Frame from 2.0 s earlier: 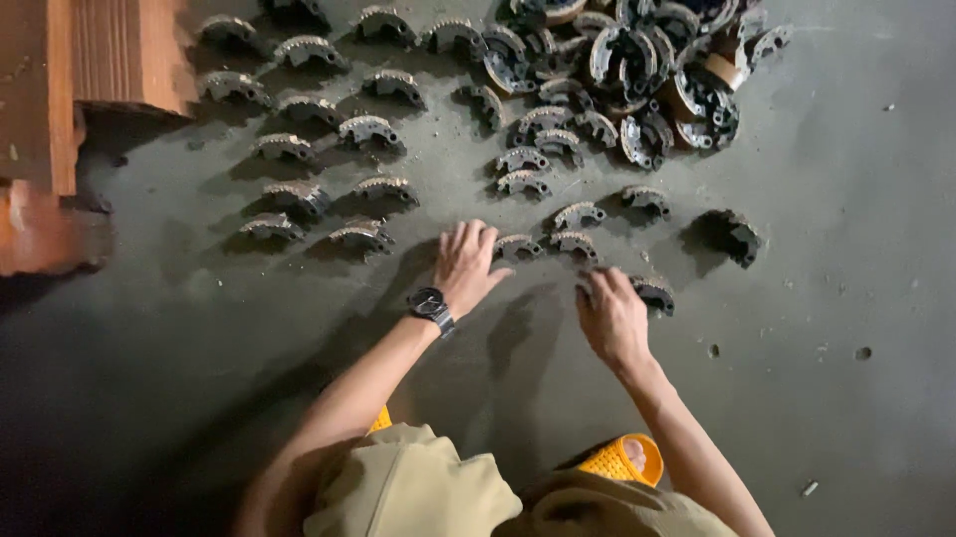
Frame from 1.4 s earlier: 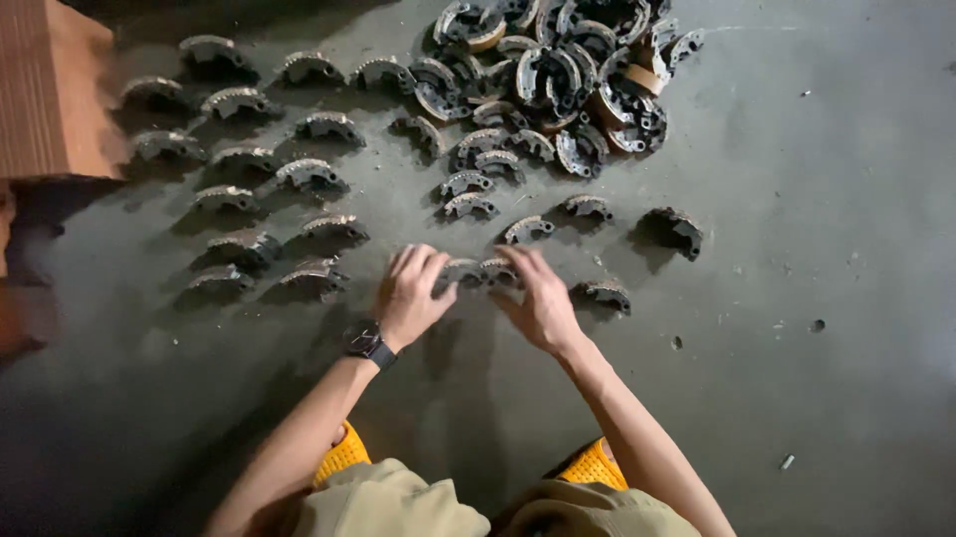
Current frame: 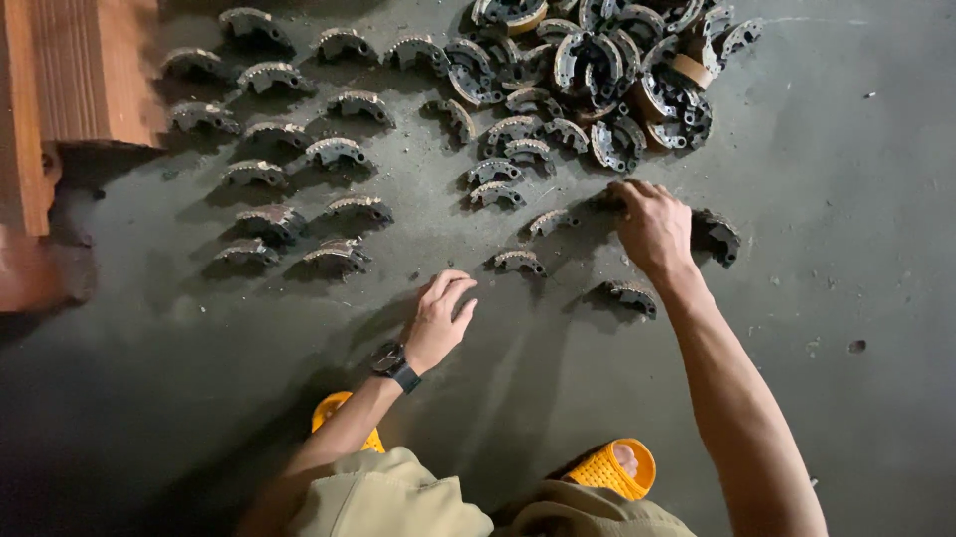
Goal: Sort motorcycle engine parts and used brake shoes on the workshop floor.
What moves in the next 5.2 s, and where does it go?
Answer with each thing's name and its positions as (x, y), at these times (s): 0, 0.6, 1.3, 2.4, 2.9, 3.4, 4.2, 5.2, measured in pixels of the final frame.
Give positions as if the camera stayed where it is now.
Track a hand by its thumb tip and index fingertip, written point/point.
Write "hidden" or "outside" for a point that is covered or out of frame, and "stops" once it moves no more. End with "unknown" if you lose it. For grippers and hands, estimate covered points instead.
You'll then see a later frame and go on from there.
curved metal brake shoe: hidden hidden hidden hidden hidden (502, 291) (456, 288) (456, 288)
curved metal brake shoe: (614, 195) (596, 241) (640, 257) (640, 257) (619, 260) (597, 264) (479, 295) (479, 292)
curved metal brake shoe: (630, 295) (640, 297) (652, 299) (643, 294) (626, 250) (599, 255) (499, 286) (494, 284)
curved metal brake shoe: hidden hidden hidden (596, 318) (596, 318) (596, 318) (596, 318) (569, 302)
left hand: (473, 302)/(472, 284) (480, 303)/(480, 286) (498, 302)/(499, 284) (497, 303)/(498, 286) (496, 306)/(497, 291) (503, 294)/(510, 289) (487, 311)/(496, 281) (490, 313)/(496, 288)
right hand: (622, 222)/(612, 187) (608, 258)/(599, 231) (651, 318)/(667, 284) (644, 304)/(656, 287) (629, 267)/(638, 241) (587, 268)/(581, 249) (504, 322)/(509, 290) (561, 300)/(583, 285)

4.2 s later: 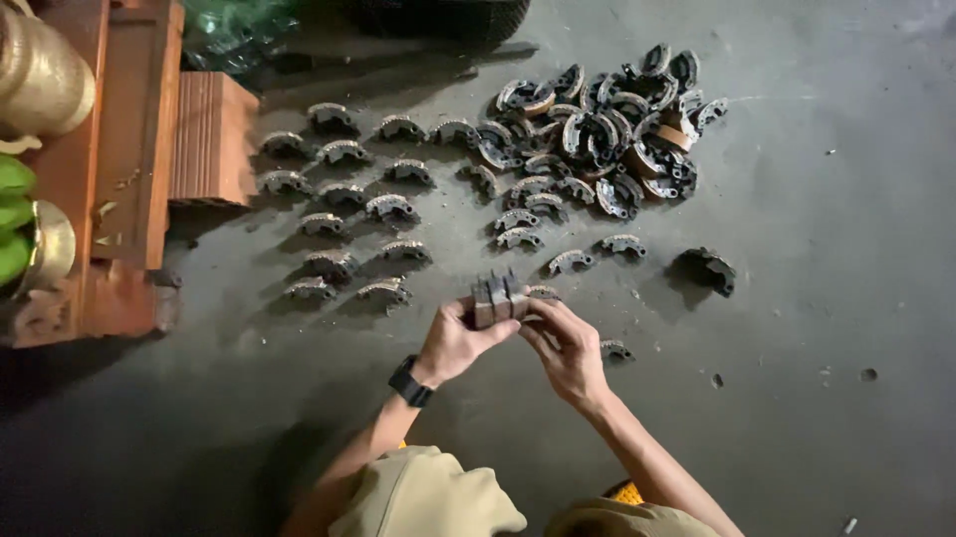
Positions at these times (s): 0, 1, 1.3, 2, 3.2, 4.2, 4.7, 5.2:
curved metal brake shoe: (500, 301) (501, 301) (508, 305) (515, 305) (514, 312) (514, 312) (488, 312) (476, 309)
curved metal brake shoe: (517, 298) (516, 298) (521, 303) (528, 305) (527, 312) (528, 313) (487, 321) (475, 318)
curved metal brake shoe: (614, 351) (585, 331) (602, 329) (533, 310) (532, 315) (532, 318) (617, 287) (606, 298)
left hand: (509, 322)/(515, 298) (512, 326)/(516, 306) (514, 328)/(519, 312) (517, 332)/(520, 324) (519, 339)/(520, 331) (522, 338)/(523, 328) (486, 325)/(483, 315) (476, 333)/(465, 312)
right hand: (524, 331)/(526, 302) (576, 324)/(595, 313) (597, 334)/(623, 324) (536, 335)/(538, 313) (533, 341)/(533, 317) (534, 346)/(536, 324) (608, 285)/(627, 279) (607, 230)/(626, 241)

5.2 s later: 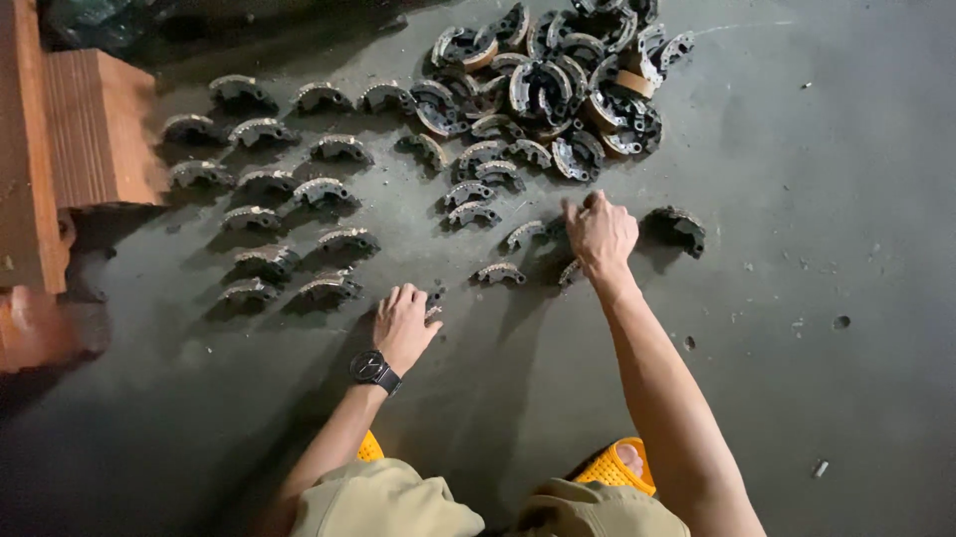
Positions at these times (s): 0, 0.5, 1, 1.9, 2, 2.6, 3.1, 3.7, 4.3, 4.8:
curved metal brake shoe: (430, 306) (396, 310) (396, 310) (396, 310) (396, 310) (396, 310) (396, 310) hidden hidden hidden
curved metal brake shoe: (499, 273) (499, 273) (499, 273) (499, 273) (499, 273) (499, 273) (499, 273) (499, 273) (499, 273) (477, 273)
curved metal brake shoe: (432, 301) (396, 307) (396, 307) (396, 307) (396, 307) (396, 307) (396, 307) hidden hidden hidden
curved metal brake shoe: (432, 310) (397, 313) (397, 313) (397, 313) (397, 313) (397, 313) (397, 313) hidden hidden hidden
curved metal brake shoe: (571, 273) (531, 266) (551, 267) (585, 237) (588, 239) (555, 266) (503, 312) (605, 258) (604, 267) (604, 267)
curved metal brake shoe: (575, 213) (472, 283) (452, 272) (445, 274) (446, 273) (438, 274) (485, 297) (552, 244) (546, 250) (558, 240)
left hand: (437, 323)/(423, 302) (447, 260)/(489, 266) (468, 294)/(471, 268) (460, 298)/(465, 280) (459, 296)/(465, 281) (450, 294)/(453, 272) (483, 313)/(490, 312) (412, 277)/(422, 269) (414, 284)/(428, 278) (421, 287)/(432, 282)
right hand: (566, 200)/(588, 210) (528, 254)/(531, 233) (549, 268)/(573, 244) (580, 244)/(605, 233) (582, 250)/(601, 238) (563, 288)/(555, 263) (485, 333)/(495, 311) (591, 258)/(614, 251) (561, 260)/(550, 230) (492, 286)/(483, 265)

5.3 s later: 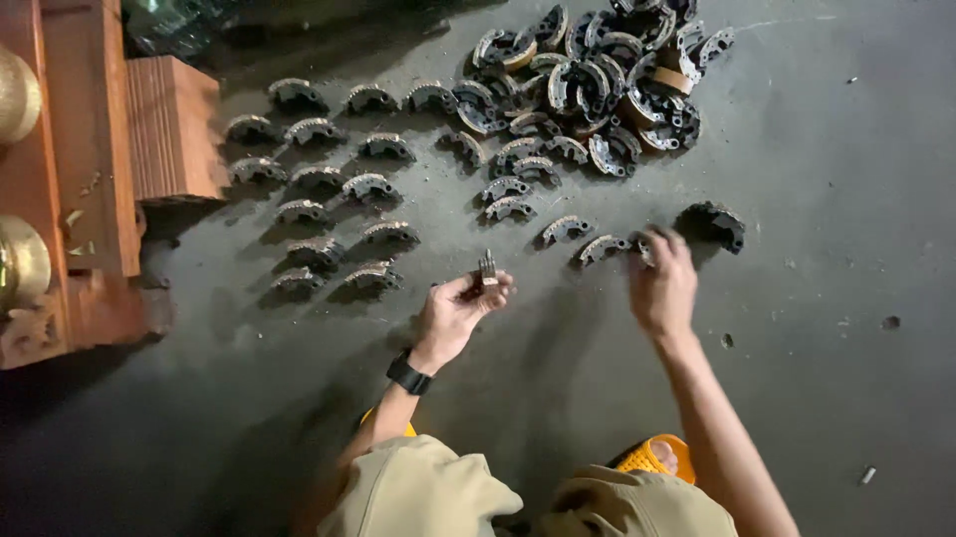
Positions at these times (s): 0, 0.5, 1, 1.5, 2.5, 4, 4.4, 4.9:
curved metal brake shoe: hidden hidden hidden (471, 283) (462, 294) (446, 284) (453, 274) (446, 281)
curved metal brake shoe: (488, 273) (492, 272) (503, 276) (533, 278) (520, 285) (527, 318) stops
curved metal brake shoe: hidden hidden hidden (472, 287) (489, 290) (471, 279) (482, 268) (472, 272)
curved metal brake shoe: (644, 249) (570, 286) (514, 276) (546, 276) (533, 284) (526, 314) stops
curved metal brake shoe: (565, 228) (565, 228) (565, 228) (565, 228) (565, 228) (543, 227) (510, 259) (482, 267)
left hand: (492, 297)/(500, 275) (503, 293)/(506, 273) (511, 295)/(508, 288) (477, 302)/(459, 257) (496, 311)/(486, 298) (473, 298)/(468, 289) (481, 291)/(479, 281) (483, 289)/(475, 277)
right hand: (632, 251)/(642, 230) (562, 304)/(565, 278) (509, 307)/(509, 281) (535, 305)/(539, 279) (527, 310)/(527, 284) (532, 230)/(562, 221) (514, 285)/(518, 260) (499, 290)/(489, 269)

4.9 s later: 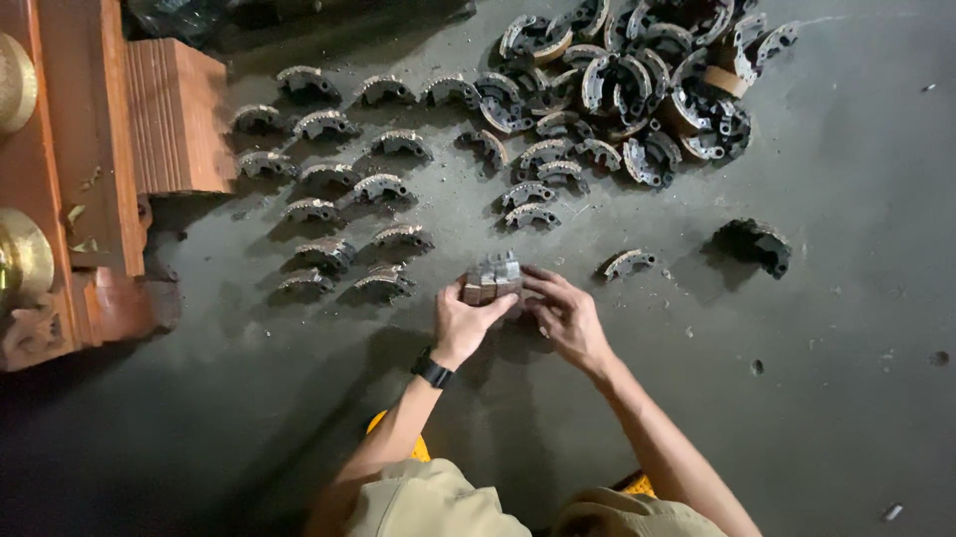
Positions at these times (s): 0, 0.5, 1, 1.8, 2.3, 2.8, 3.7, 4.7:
curved metal brake shoe: (472, 286) (455, 279) (494, 301) (479, 290) (484, 301) hidden hidden (469, 282)
curved metal brake shoe: (487, 283) (470, 278) (507, 300) (481, 287) (486, 298) hidden hidden (470, 280)
curved metal brake shoe: (500, 279) (485, 277) (517, 303) (480, 293) (484, 304) hidden hidden (469, 284)
curved metal brake shoe: (512, 276) (502, 277) (529, 320) (482, 296) (484, 307) hidden hidden (469, 287)
curved metal brake shoe: (530, 216) (530, 216) (530, 216) (530, 216) (528, 222) (476, 281) (482, 262) (534, 324)
curved metal brake shoe: (526, 192) (526, 192) (526, 192) (526, 192) (526, 192) (526, 192) (505, 258) (533, 255)
left hand: (512, 298)/(503, 284) (499, 297)/(493, 286) (518, 315)/(530, 304) (481, 304)/(475, 291) (491, 323)/(478, 274) (462, 246)/(497, 283) (505, 283)/(499, 270) (527, 274)/(560, 327)
right hand: (529, 303)/(521, 279) (571, 276)/(570, 266) (554, 341)/(547, 310) (630, 279)/(617, 242) (536, 237)/(532, 212) (505, 254)/(478, 237) (511, 286)/(506, 258) (564, 352)/(532, 319)

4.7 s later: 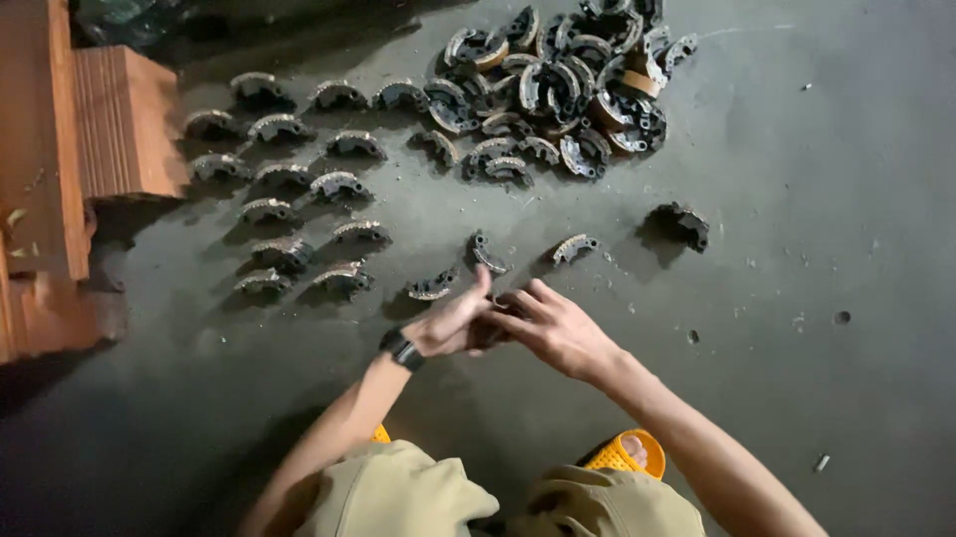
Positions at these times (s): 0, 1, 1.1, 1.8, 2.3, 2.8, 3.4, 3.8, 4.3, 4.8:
curved metal brake shoe: (505, 323) (505, 323) (505, 323) (503, 307) (486, 296) (478, 298) (481, 309) (470, 311) (454, 325) (467, 342)
curved metal brake shoe: (506, 320) (506, 320) (506, 320) (513, 305) (510, 293) (495, 297) (495, 305) (486, 307) (459, 332) (475, 336)
curved metal brake shoe: (490, 316) hidden hidden hidden (467, 295) (460, 298) (467, 311) (458, 310) (450, 316) (462, 354)
left hand: (480, 270)/(515, 318) (412, 280)/(427, 278) (410, 282)/(424, 279) (430, 304)/(440, 300) (475, 316)/(490, 298) (472, 317)/(482, 306) (488, 330)/(489, 314) (488, 326)/(496, 312) (437, 302)/(460, 329) (477, 348)/(487, 345)
right hand: (517, 337)/(483, 307) (486, 282)/(491, 258) (484, 285)/(493, 260) (501, 323)/(508, 309) (491, 315)/(487, 299) (488, 325)/(500, 293) (505, 328)/(499, 304) (505, 321)/(497, 301) (507, 324)/(497, 297) (493, 351)/(492, 324)

